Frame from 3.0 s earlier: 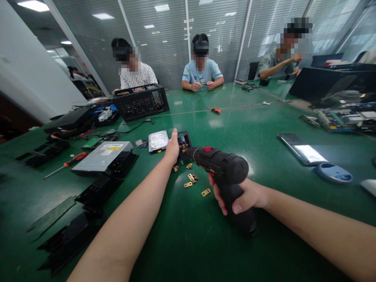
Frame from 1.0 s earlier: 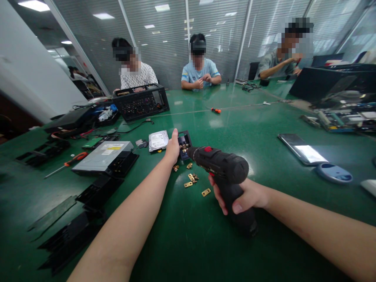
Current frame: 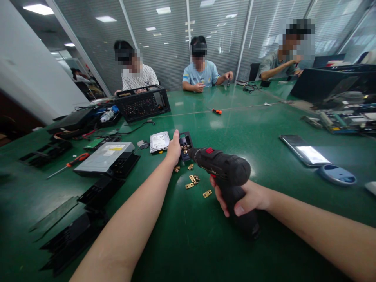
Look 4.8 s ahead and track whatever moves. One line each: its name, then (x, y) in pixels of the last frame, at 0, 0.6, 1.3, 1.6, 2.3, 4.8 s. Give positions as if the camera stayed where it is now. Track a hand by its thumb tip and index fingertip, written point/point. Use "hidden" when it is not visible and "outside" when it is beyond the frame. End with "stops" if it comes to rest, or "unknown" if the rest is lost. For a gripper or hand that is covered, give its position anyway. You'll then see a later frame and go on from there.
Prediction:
right hand: (238, 221)/(213, 188) (237, 220)/(213, 188) (235, 219)/(212, 186) (235, 219)/(213, 186) (236, 219)/(213, 187) (216, 187)/(210, 169)

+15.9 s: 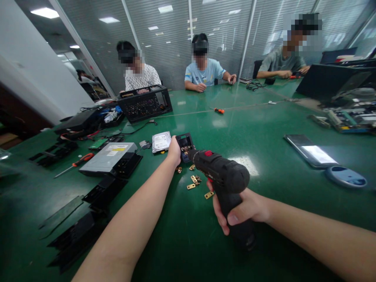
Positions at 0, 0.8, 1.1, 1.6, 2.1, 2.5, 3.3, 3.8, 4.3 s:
right hand: (228, 231)/(213, 200) (227, 233)/(216, 211) (228, 231)/(216, 207) (229, 231)/(212, 200) stops

